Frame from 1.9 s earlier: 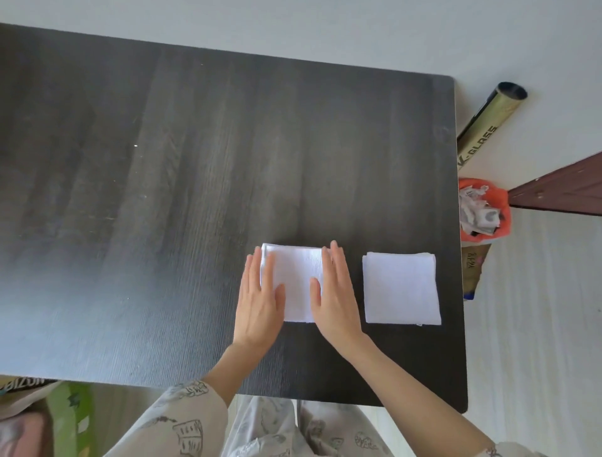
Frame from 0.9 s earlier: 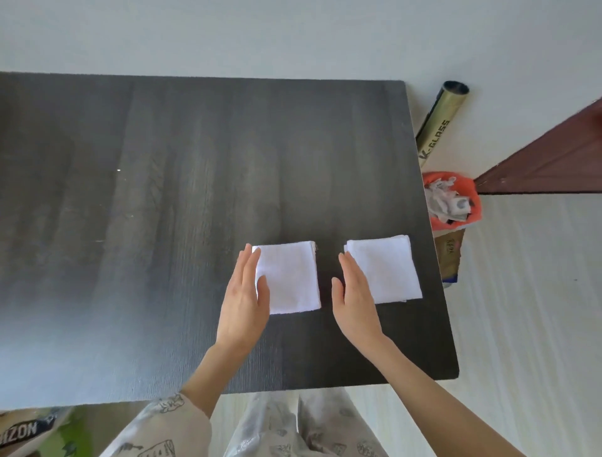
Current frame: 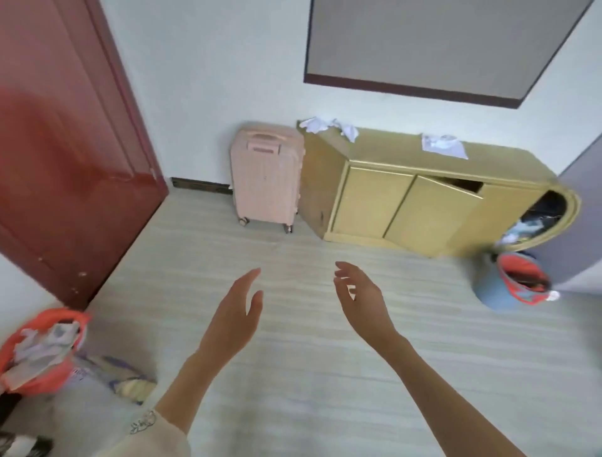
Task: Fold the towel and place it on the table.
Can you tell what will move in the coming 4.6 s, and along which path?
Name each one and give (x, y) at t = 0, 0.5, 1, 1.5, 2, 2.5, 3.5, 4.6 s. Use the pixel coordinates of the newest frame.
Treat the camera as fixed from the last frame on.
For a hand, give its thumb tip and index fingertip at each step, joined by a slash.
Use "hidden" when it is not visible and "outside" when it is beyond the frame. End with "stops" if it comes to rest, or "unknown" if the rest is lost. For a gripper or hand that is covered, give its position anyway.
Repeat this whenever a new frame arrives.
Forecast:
white terry towel: (442, 141) (442, 141) (442, 141) (442, 141) (439, 139) (444, 118) (414, 99) (394, 149)
left hand: (258, 292)/(258, 268) (348, 172)/(348, 167) (385, 143)/(386, 142) (408, 127)/(406, 131) (398, 130)/(395, 138) (437, 111)/(436, 110) (401, 84)/(400, 84) (375, 140)/(373, 141)
right hand: (337, 278)/(334, 262) (399, 168)/(397, 164) (423, 139)/(421, 138) (434, 132)/(432, 134) (424, 144)/(429, 145) (442, 117)/(440, 119) (436, 91)/(432, 94) (411, 144)/(410, 147)

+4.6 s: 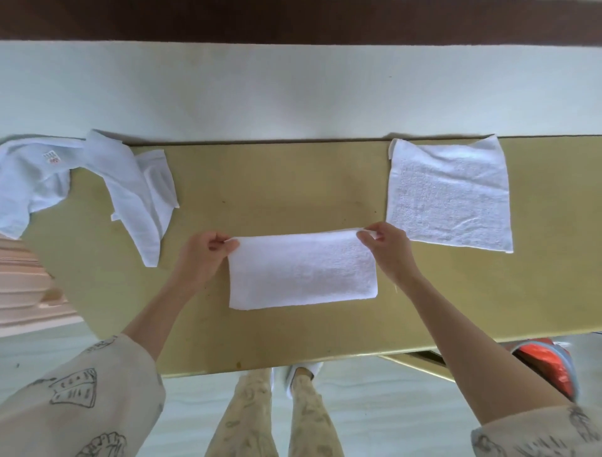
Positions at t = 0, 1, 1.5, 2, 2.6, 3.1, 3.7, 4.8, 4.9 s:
white terry towel: (303, 269) (302, 270) (296, 270) (294, 270) (299, 268) (301, 271) (335, 264) stops
left hand: (238, 241)/(234, 241) (232, 247)/(232, 243) (249, 250)/(252, 232) (250, 269)/(237, 243) (246, 258)/(229, 261) (239, 252)/(242, 259) (358, 249)/(359, 269) (337, 288)/(326, 255) (338, 289)/(328, 254)
right hand: (360, 231)/(361, 230) (356, 227)/(359, 231) (333, 239)/(336, 222) (322, 258)/(330, 231) (322, 260)/(331, 231) (345, 254)/(342, 230) (372, 264)/(358, 262) (375, 253)/(377, 240) (354, 260)/(356, 236)

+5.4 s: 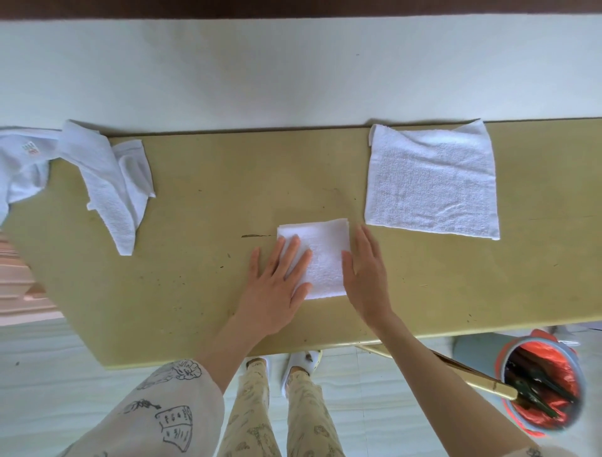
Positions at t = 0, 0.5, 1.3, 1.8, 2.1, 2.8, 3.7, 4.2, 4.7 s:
white terry towel: (315, 258) (304, 280) outside hidden hidden hidden hidden hidden hidden
left hand: (305, 278)/(302, 250) (290, 302)/(290, 275) outside unknown
right hand: (346, 250)/(355, 225) (318, 263)/(325, 273) outside unknown

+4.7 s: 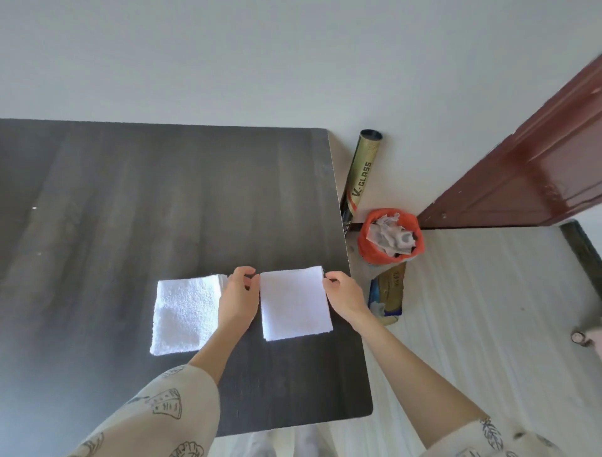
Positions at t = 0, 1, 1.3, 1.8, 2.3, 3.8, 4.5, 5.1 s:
left hand: (255, 276)/(254, 271) outside outside outside outside outside outside outside
right hand: (326, 276)/(324, 274) outside unknown

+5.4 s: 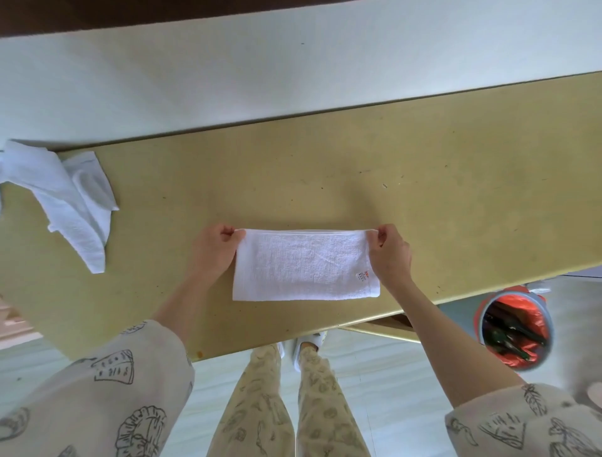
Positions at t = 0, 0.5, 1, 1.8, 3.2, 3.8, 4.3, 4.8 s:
white towel with small label: (306, 265) (306, 264) (305, 266) (306, 267) (301, 264) (301, 260) (345, 263) (331, 256)
left hand: (241, 229)/(237, 233) (242, 228)/(240, 231) (288, 226)/(291, 226) (304, 223)/(302, 225) (254, 260)/(228, 261) (239, 243)/(232, 265) (323, 237)/(319, 238) (362, 252)/(361, 241)
right hand: (376, 230)/(374, 236) (375, 228)/(374, 234) (346, 234)/(343, 230) (328, 231)/(329, 233) (310, 258)/(322, 231) (310, 256)/(323, 229) (385, 267)/(371, 258) (372, 259)/(359, 265)

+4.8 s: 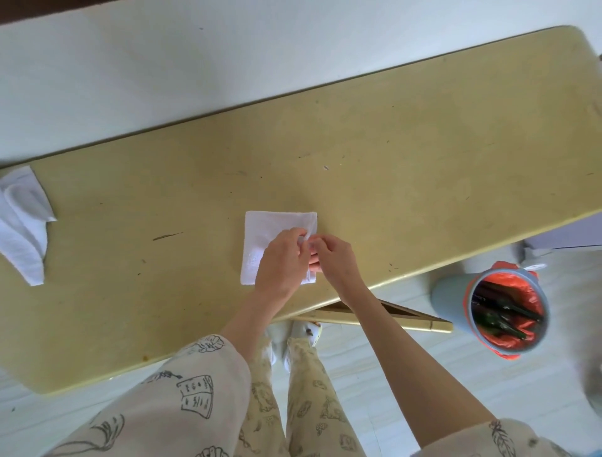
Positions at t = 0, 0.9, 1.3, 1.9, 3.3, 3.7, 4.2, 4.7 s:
left hand: (303, 236)/(304, 226) (274, 266)/(263, 233) (279, 267)/(264, 234) (272, 265)/(262, 241) unknown
right hand: (315, 242)/(304, 251) (317, 239)/(319, 238) (297, 251)/(305, 223) (305, 241)/(316, 247) unknown

